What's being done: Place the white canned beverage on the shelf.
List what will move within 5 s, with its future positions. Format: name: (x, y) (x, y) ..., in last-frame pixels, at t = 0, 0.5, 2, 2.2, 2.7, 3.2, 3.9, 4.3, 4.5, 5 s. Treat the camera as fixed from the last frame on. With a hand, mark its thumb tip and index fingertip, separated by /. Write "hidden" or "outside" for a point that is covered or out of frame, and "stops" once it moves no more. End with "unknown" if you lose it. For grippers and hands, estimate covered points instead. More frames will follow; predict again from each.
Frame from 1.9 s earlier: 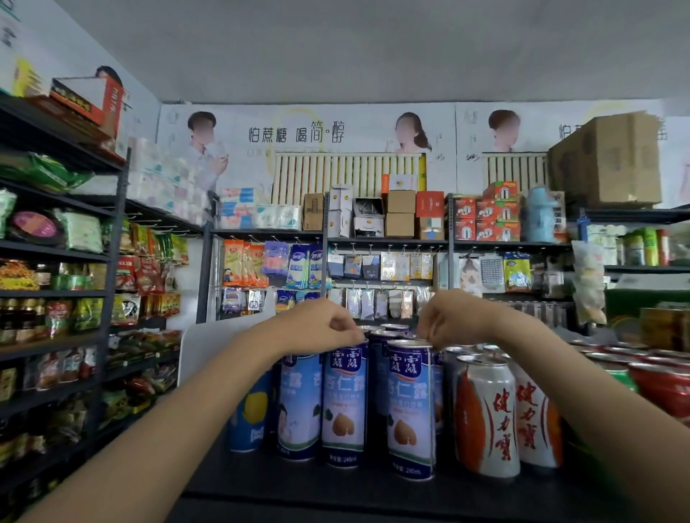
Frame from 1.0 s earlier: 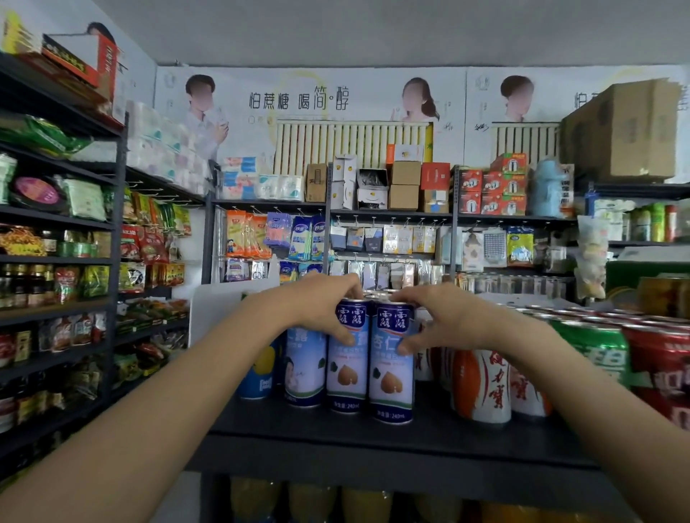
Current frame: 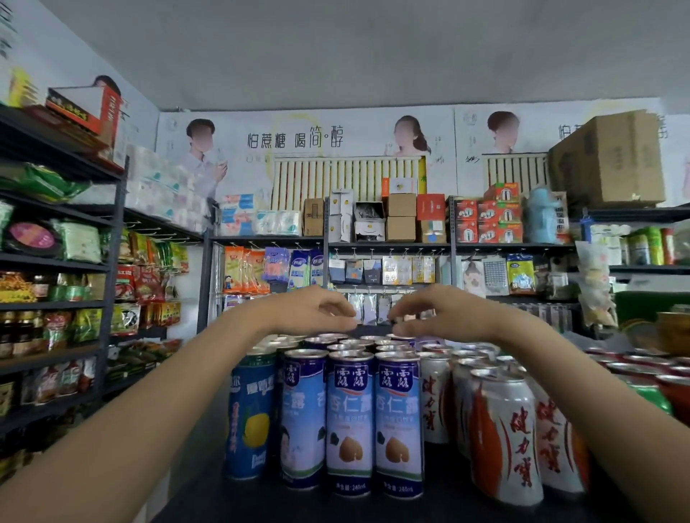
white and orange can: (506, 436) (506, 436) (506, 436) (506, 436) (506, 436) (506, 436) (506, 436) (506, 436) (506, 436) (474, 428)
left hand: (361, 324)/(362, 315) (333, 327)/(340, 331) (338, 334)/(341, 329) (324, 326)/(340, 333) (329, 323)/(335, 332) (323, 328)/(330, 334) (415, 334)/(396, 347) (423, 340)/(403, 356) (426, 339)/(419, 348) (464, 398)/(462, 355)
right hand: (387, 332)/(382, 322) (380, 323)/(377, 326) (354, 337)/(351, 333) (358, 329)/(355, 325) (385, 334)/(384, 331) (357, 335)/(357, 333) (428, 361)/(427, 357) (420, 363)/(421, 354) (431, 346)/(434, 340) (470, 419)/(451, 370)

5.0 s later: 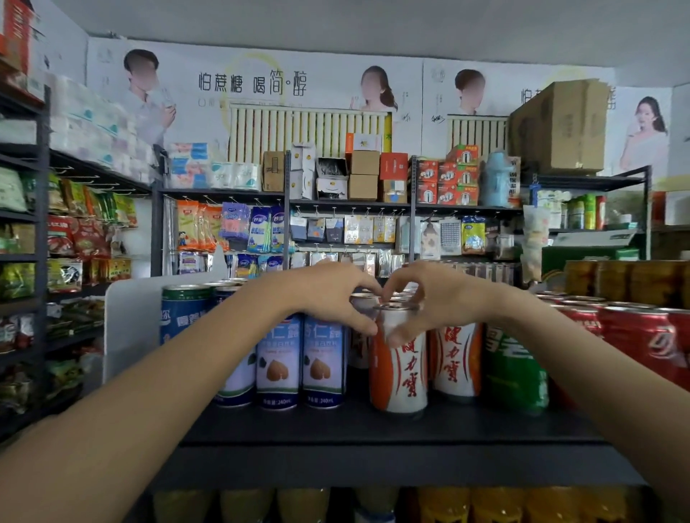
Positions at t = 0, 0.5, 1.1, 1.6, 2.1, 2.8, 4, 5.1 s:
left hand: (381, 326)/(387, 292) (407, 339)/(388, 311) (399, 342)/(390, 300) (401, 344)/(387, 313) (379, 285)/(382, 283) (388, 299)/(375, 298) (381, 299)/(381, 291) (411, 314)/(400, 308)
right hand: (383, 343)/(374, 304) (399, 307)/(388, 295) (387, 304)/(377, 302) (441, 338)/(420, 304) (434, 283)/(429, 271) (396, 298)/(404, 292) (397, 297)/(402, 291) (476, 335)/(435, 309)

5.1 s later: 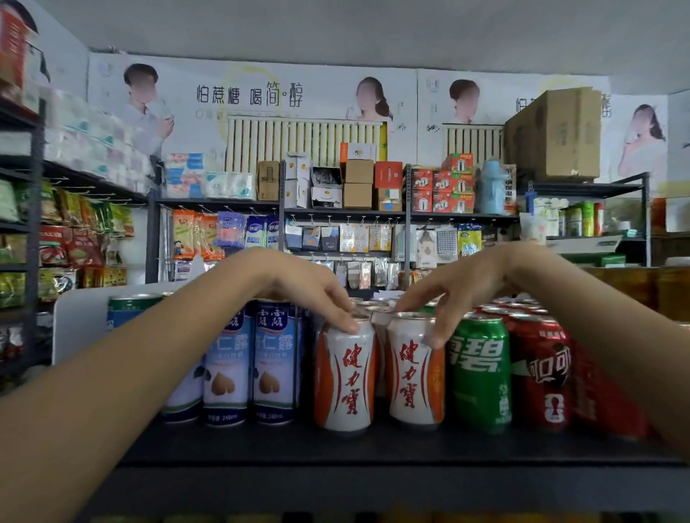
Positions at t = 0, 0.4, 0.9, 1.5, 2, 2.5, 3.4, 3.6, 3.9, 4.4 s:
white and orange can: (416, 370) (402, 374) (401, 376) (401, 376) (401, 376) (401, 376) (401, 368) (402, 376) stops
left hand: (362, 326)/(358, 319) (352, 331)/(363, 316) (340, 290)/(354, 288) (354, 292)/(368, 288) (343, 296)/(347, 299) (356, 303)/(357, 302) (379, 303)/(356, 312) (385, 345)/(372, 325) (394, 370)/(384, 329) (374, 387)/(364, 306)
right hand: (430, 348)/(395, 320) (392, 332)/(385, 310) (382, 305)/(370, 302) (393, 295)/(387, 296) (381, 295)/(379, 291) (394, 304)/(392, 304) (367, 313)/(368, 312) (387, 373)/(364, 314) (384, 377)/(370, 314) (390, 385)/(366, 300)

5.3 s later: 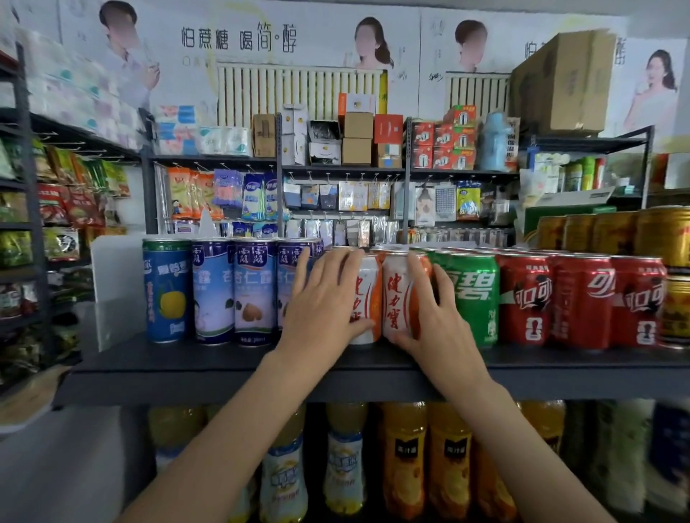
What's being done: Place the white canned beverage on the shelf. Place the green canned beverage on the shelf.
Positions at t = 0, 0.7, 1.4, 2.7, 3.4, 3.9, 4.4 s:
white and orange can: (364, 300) (366, 312) (367, 324) (368, 302) (372, 309) (394, 296) (394, 296)
left hand: (381, 313)/(362, 235) (423, 296)/(397, 216) (435, 294)/(406, 235) (380, 290)/(362, 225) (372, 281)/(368, 229) (427, 289)/(413, 235) (456, 265)/(454, 236)
right hand: (384, 328)/(407, 248) (468, 295)/(484, 231) (447, 248)/(439, 232) (426, 290)/(398, 253) (406, 279)/(380, 241) (474, 305)/(465, 244) (485, 235)/(466, 224)

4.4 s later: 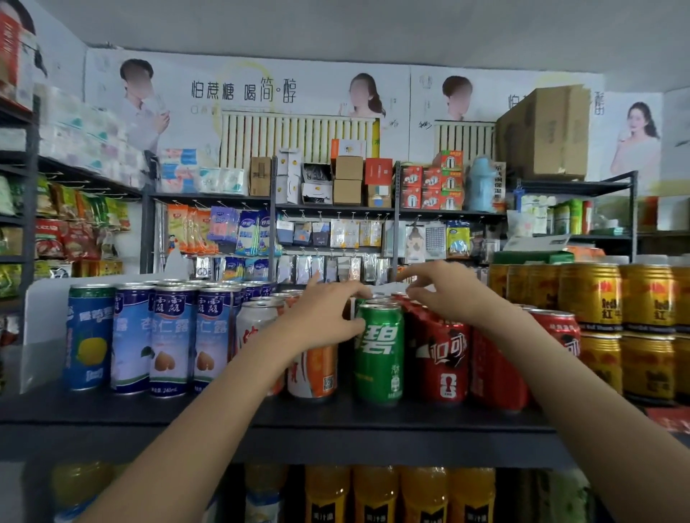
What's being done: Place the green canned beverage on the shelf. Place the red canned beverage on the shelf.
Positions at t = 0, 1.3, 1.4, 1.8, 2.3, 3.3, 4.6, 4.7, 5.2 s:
left hand: (372, 316)/(376, 287) (360, 297)/(372, 298) (359, 298)/(372, 299) (356, 298)/(367, 298) (436, 312)/(436, 303) (554, 339)/(520, 283) (553, 333)/(536, 286) (515, 341)/(500, 288) (461, 345)/(449, 292)
right hand: (403, 287)/(390, 275) (403, 294)/(382, 286) (397, 295)/(384, 291) (394, 291)/(374, 292) (448, 304)/(439, 307) (593, 346)/(607, 290) (617, 350)/(637, 296) (570, 357)/(583, 297) (490, 353)/(499, 292)

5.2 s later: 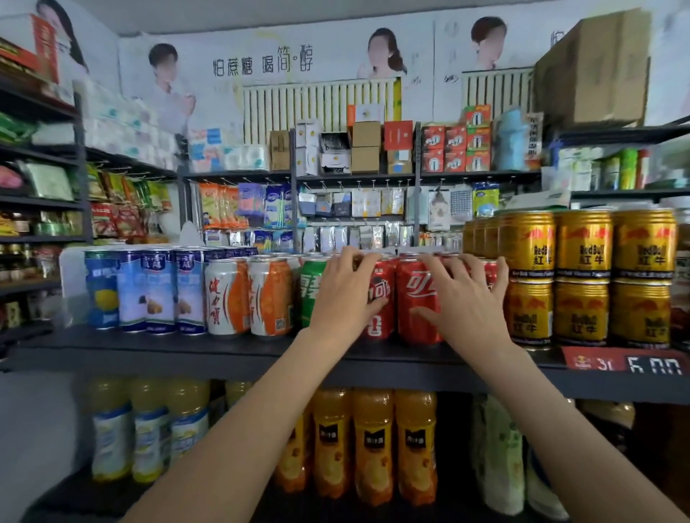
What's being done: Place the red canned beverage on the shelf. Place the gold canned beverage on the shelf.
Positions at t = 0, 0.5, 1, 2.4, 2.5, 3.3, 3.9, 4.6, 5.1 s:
left hand: (386, 293)/(379, 246) (426, 268)/(425, 218) (624, 267)/(640, 207) (611, 299)/(624, 233) (612, 296)/(625, 232) (521, 294)/(515, 232) (523, 291)/(525, 233) (413, 262)/(413, 257) (411, 264)/(413, 259)
right hand: (412, 300)/(423, 244) (494, 285)/(524, 229) (648, 300)/(673, 229) (634, 311)/(679, 229) (632, 311)/(674, 228) (573, 303)/(586, 244) (541, 277)/(561, 246) (468, 269)/(481, 231) (451, 285)/(462, 254)

